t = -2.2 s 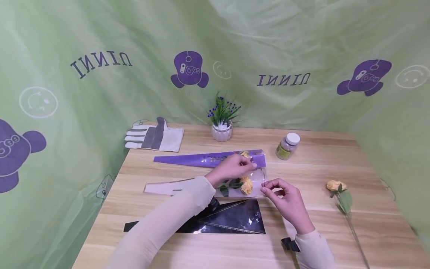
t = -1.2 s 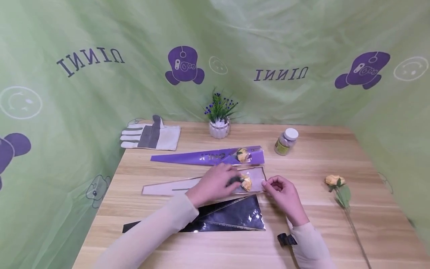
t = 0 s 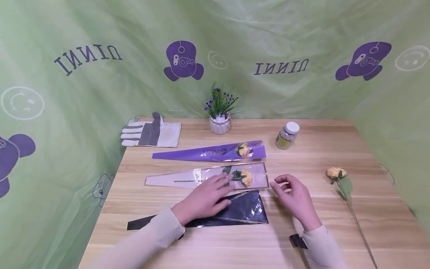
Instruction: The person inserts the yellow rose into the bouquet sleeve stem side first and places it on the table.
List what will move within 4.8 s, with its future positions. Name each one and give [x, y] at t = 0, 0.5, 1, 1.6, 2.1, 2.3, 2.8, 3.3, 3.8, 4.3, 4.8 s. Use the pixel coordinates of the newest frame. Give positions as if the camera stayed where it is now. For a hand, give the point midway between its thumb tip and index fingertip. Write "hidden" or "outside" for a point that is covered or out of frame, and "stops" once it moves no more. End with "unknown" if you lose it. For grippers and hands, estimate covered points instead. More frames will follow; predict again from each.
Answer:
black bouquet sleeve: [215, 218] [209, 209] [215, 211] [212, 210] [213, 208] stops
left hand: [233, 196] [244, 228] [252, 230] [252, 228] [253, 226] [252, 225] [253, 225] [255, 225] [259, 225] [262, 219] [267, 209]
right hand: [273, 184] [267, 215] [277, 215] [276, 208] [276, 208] [283, 207] [280, 211] [279, 208] [282, 215] [275, 210] [270, 214]

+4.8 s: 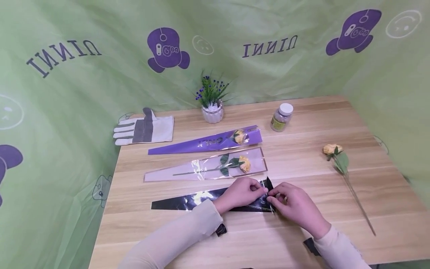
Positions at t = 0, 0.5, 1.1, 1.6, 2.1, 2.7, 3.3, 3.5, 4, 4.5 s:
yellow rose with leafy stem: [343, 167] [343, 167] [342, 164] [336, 158] [341, 163] [335, 171] [319, 175] [318, 176] [310, 179] [305, 177]
right hand: [270, 199] [277, 191] [345, 171] [337, 165] [341, 166] [333, 174] [322, 176] [319, 177] [311, 182] [317, 179]

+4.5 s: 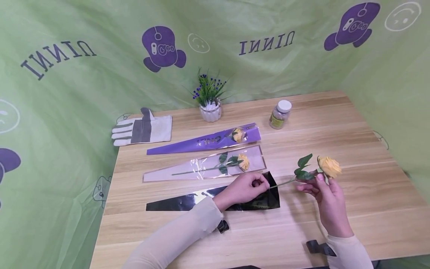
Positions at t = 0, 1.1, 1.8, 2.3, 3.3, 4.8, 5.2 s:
yellow rose with leafy stem: [303, 176] [285, 183] [284, 181] [281, 185] [280, 185] [277, 183] [276, 190]
right hand: [316, 177] [293, 184] [292, 182] [287, 188] [284, 187] [302, 182] [299, 196]

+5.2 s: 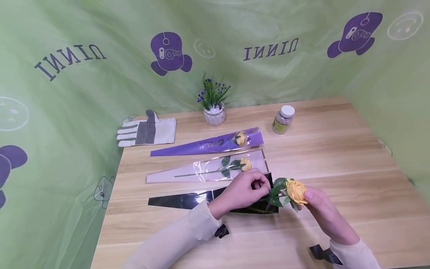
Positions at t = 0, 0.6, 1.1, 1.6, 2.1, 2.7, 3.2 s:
yellow rose with leafy stem: [279, 192] [273, 194] [269, 195] [266, 200] [259, 208] hidden hidden
left hand: [270, 190] [268, 194] [261, 194] [264, 199] [264, 200] [267, 207] [266, 207]
right hand: [301, 199] [287, 198] [285, 201] [277, 201] [269, 205] [252, 219] [252, 211]

